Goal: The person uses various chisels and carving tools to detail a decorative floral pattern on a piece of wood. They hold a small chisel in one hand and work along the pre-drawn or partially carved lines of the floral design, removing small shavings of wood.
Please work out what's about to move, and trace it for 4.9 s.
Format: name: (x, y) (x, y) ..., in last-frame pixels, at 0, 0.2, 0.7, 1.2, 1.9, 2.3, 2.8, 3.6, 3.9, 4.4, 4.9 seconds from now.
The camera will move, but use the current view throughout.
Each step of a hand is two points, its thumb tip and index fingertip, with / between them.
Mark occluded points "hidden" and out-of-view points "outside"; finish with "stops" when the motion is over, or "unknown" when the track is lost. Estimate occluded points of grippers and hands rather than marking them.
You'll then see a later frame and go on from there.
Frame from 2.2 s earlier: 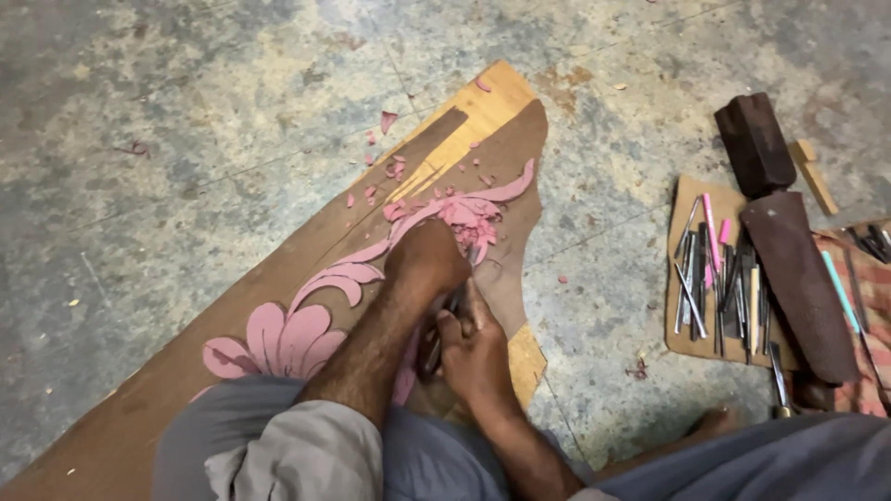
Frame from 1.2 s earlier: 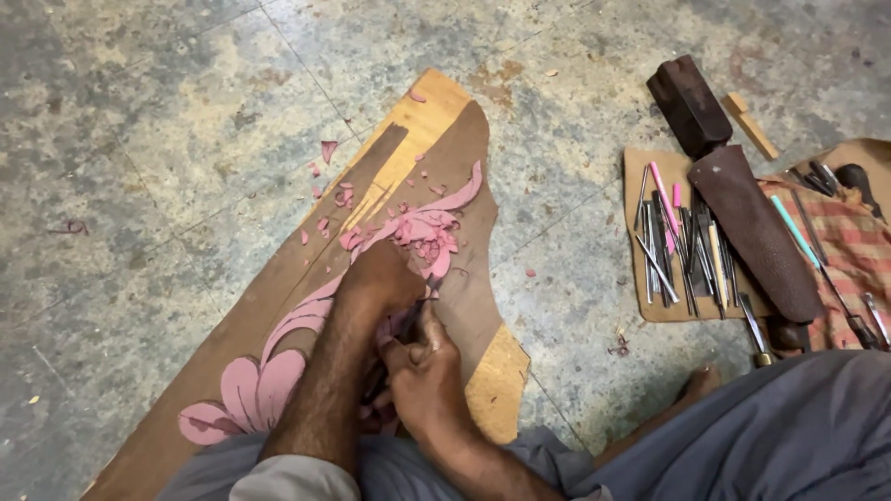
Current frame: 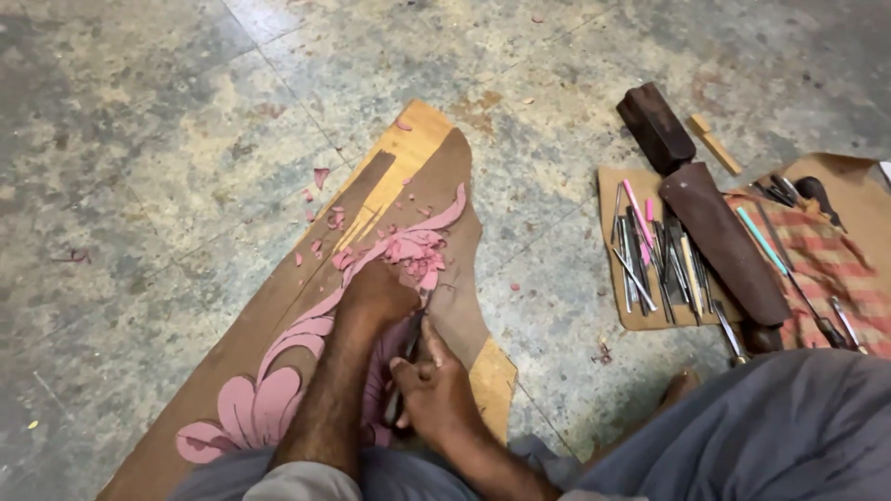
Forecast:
dark-handled carving chisel: (406, 359) (401, 353) (422, 357) (400, 357) (423, 350) (415, 351) (433, 359) (467, 327) (435, 342) (416, 344) (432, 341)
left hand: (407, 299)/(398, 295) (410, 299)/(397, 295) (418, 284)/(410, 288) (404, 296)/(392, 292) (414, 290)/(415, 289) (413, 294)/(403, 296) (425, 297)/(426, 297) (429, 274)/(412, 278) (425, 285)/(401, 284) (414, 301)/(409, 313) (420, 301)/(412, 299)
right hand: (394, 364)/(425, 318) (391, 363)/(421, 320) (412, 356)/(415, 315) (389, 359)/(418, 320) (419, 351)/(427, 311) (406, 353)/(427, 318) (427, 355)/(430, 314) (463, 337)/(469, 301) (428, 351)/(438, 311) (407, 350)/(417, 313) (428, 347)/(435, 308)

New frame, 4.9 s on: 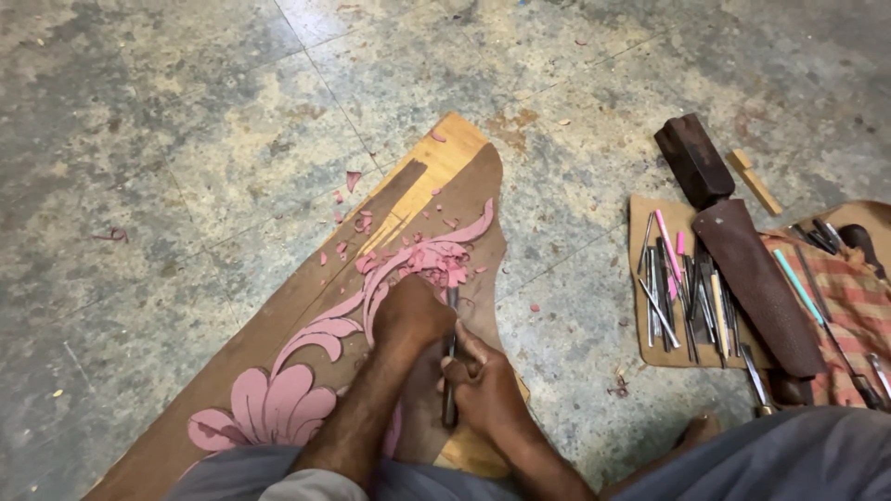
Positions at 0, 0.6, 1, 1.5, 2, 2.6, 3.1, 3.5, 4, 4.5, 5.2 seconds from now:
dark-handled carving chisel: (450, 356) (456, 366) (455, 365) (459, 363) (460, 354) (452, 374) (448, 387) (447, 385) (449, 380) (508, 321) (441, 358)
left hand: (441, 315)/(433, 311) (443, 325)/(434, 323) (442, 325)/(440, 336) (441, 326)/(442, 339) (444, 324)/(446, 337) (443, 336)/(442, 345) (441, 346)/(436, 355) (442, 336)/(439, 346) (444, 337)/(438, 347) (449, 300)/(409, 236) (430, 292)/(412, 284)
right hand: (446, 362)/(455, 323) (450, 369)/(457, 331) (449, 374)/(446, 340) (455, 371)/(452, 332) (458, 365)/(452, 330) (452, 386)/(454, 344) (444, 391)/(444, 352) (444, 390)/(444, 349) (446, 384)/(447, 345) (507, 321)/(511, 295) (433, 364)/(443, 320)

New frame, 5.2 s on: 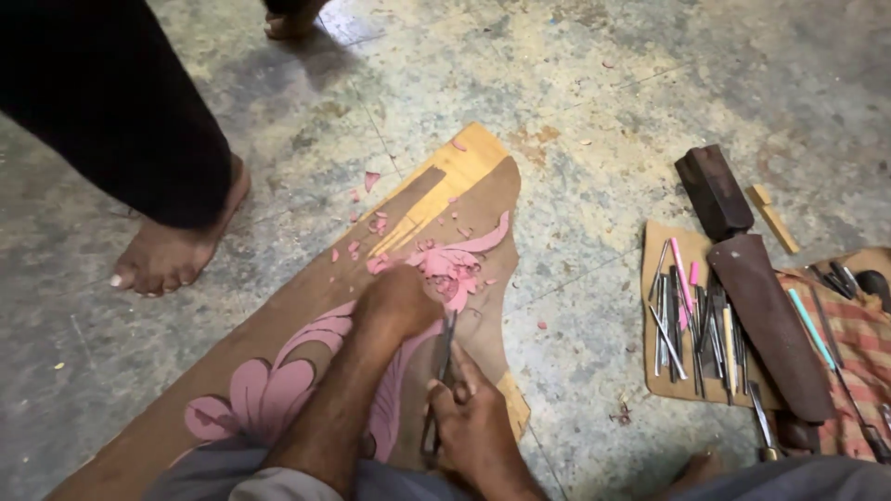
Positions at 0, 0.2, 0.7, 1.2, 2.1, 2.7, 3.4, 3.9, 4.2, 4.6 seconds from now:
dark-handled carving chisel: (440, 379) (443, 382) (497, 356) (516, 330) (504, 330) (510, 340) (491, 373) (481, 416) (455, 446) (502, 417)
wooden panel with pink floral carving: (337, 337) (337, 337) (337, 337) (337, 337) (337, 337) (337, 337) (337, 337) (225, 442) (183, 480) (201, 481)
left hand: (434, 309)/(416, 299) (437, 335)/(428, 326) (437, 286)/(412, 212) (409, 289)/(406, 264) (464, 310)/(449, 317) (447, 351)/(425, 320) outside outside outside outside
right hand: (431, 385)/(445, 340) (434, 385)/(448, 345) (494, 358)/(507, 328) (509, 340)/(533, 311) (493, 344)/(512, 320) (514, 373)/(516, 363) (502, 409)/(504, 398) (490, 449)/(495, 437) (470, 477)/(474, 469) (503, 452)/(498, 442)

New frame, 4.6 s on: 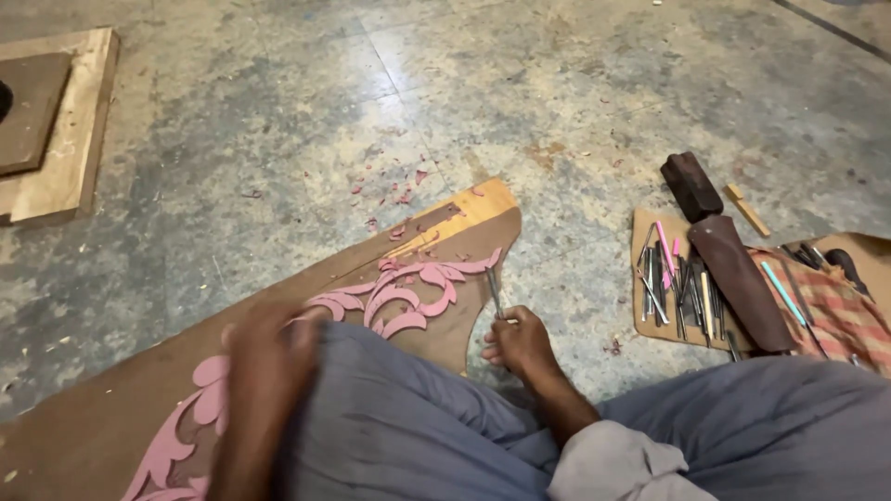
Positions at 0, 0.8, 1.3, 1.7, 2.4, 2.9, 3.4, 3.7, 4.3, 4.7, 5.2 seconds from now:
dark-handled carving chisel: (497, 301) (486, 269) (441, 227) (415, 227) (406, 218) (403, 216) (413, 226) (403, 216) (402, 217) (412, 225) (410, 218)
left hand: (308, 324)/(299, 310) (443, 299)/(413, 235) (426, 245)/(428, 242) (423, 237)/(414, 220) (414, 234)/(407, 226) (410, 228)/(404, 216) (415, 238)/(416, 233) (411, 230)/(405, 213) (409, 232)/(399, 211) (412, 237)/(412, 229) (416, 226)/(408, 211)
right hand: (496, 322)/(494, 321) (492, 290)/(487, 291) (454, 229)/(445, 227) (392, 206)/(381, 183) (376, 189)/(363, 173) (374, 190)/(362, 179) (382, 195)/(378, 186) (377, 190)/(366, 173) (378, 195)/(367, 174) (387, 197)/(378, 182) (382, 189)/(373, 183)

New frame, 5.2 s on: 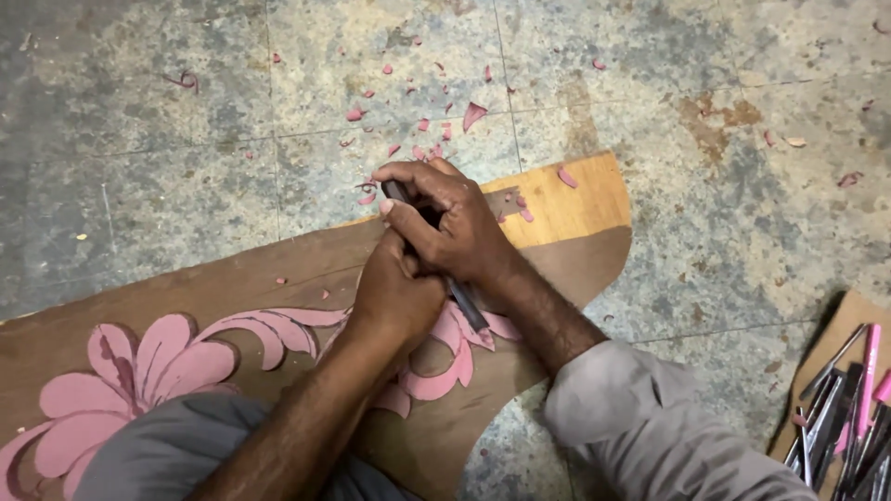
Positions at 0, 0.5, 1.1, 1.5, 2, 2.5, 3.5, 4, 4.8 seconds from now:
dark-handled carving chisel: (436, 257) (449, 271) (426, 264) (441, 260) (432, 256) (445, 264) (440, 239) (445, 253) (428, 255)
left hand: (445, 266)/(441, 227) (454, 285)/(453, 265) (438, 282)/(424, 230) (451, 267)/(441, 232) (442, 270)/(442, 230) (462, 275)/(447, 257) (448, 260)/(450, 225) (454, 269)/(448, 239) (442, 261)/(439, 227)
right hand: (390, 211)/(378, 186) (408, 205)/(413, 190) (384, 230)/(369, 178) (411, 213)/(397, 186) (393, 217)/(382, 173) (409, 204)/(407, 180) (405, 187)/(398, 145) (413, 199)/(407, 169) (389, 214)/(379, 171)

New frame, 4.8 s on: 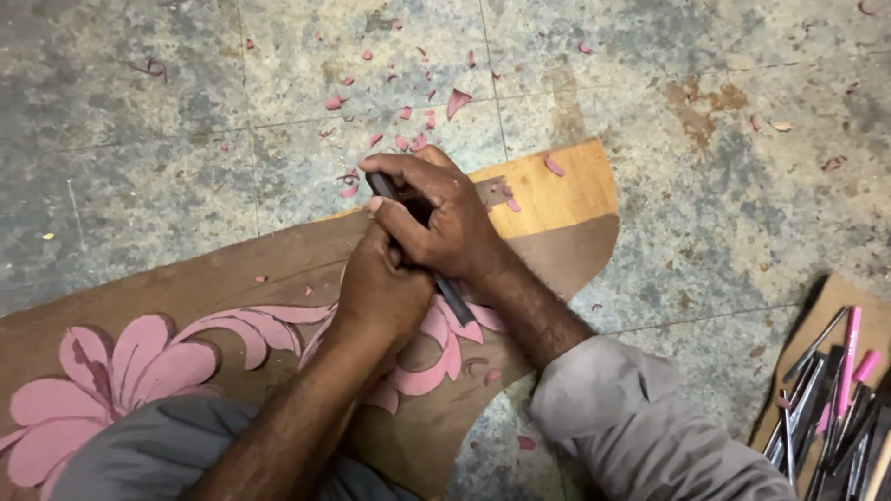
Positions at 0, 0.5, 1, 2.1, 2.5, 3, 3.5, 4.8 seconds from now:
dark-handled carving chisel: (419, 249) (426, 245) (448, 287) (396, 243) (406, 250) (411, 248) (407, 253) (406, 263)
left hand: (434, 254)/(429, 221) (443, 247)/(439, 219) (449, 298)/(436, 272) (408, 251)/(385, 227) (416, 260)/(401, 222) (420, 261)/(405, 221) (419, 261)/(400, 220) (417, 269)/(392, 238)
right hand: (380, 207)/(369, 165) (386, 215)/(377, 169) (396, 215)/(396, 215) (347, 197)/(341, 156) (363, 195)/(354, 160) (373, 192)/(366, 160) (363, 200)/(356, 169) (358, 208)/(349, 188)

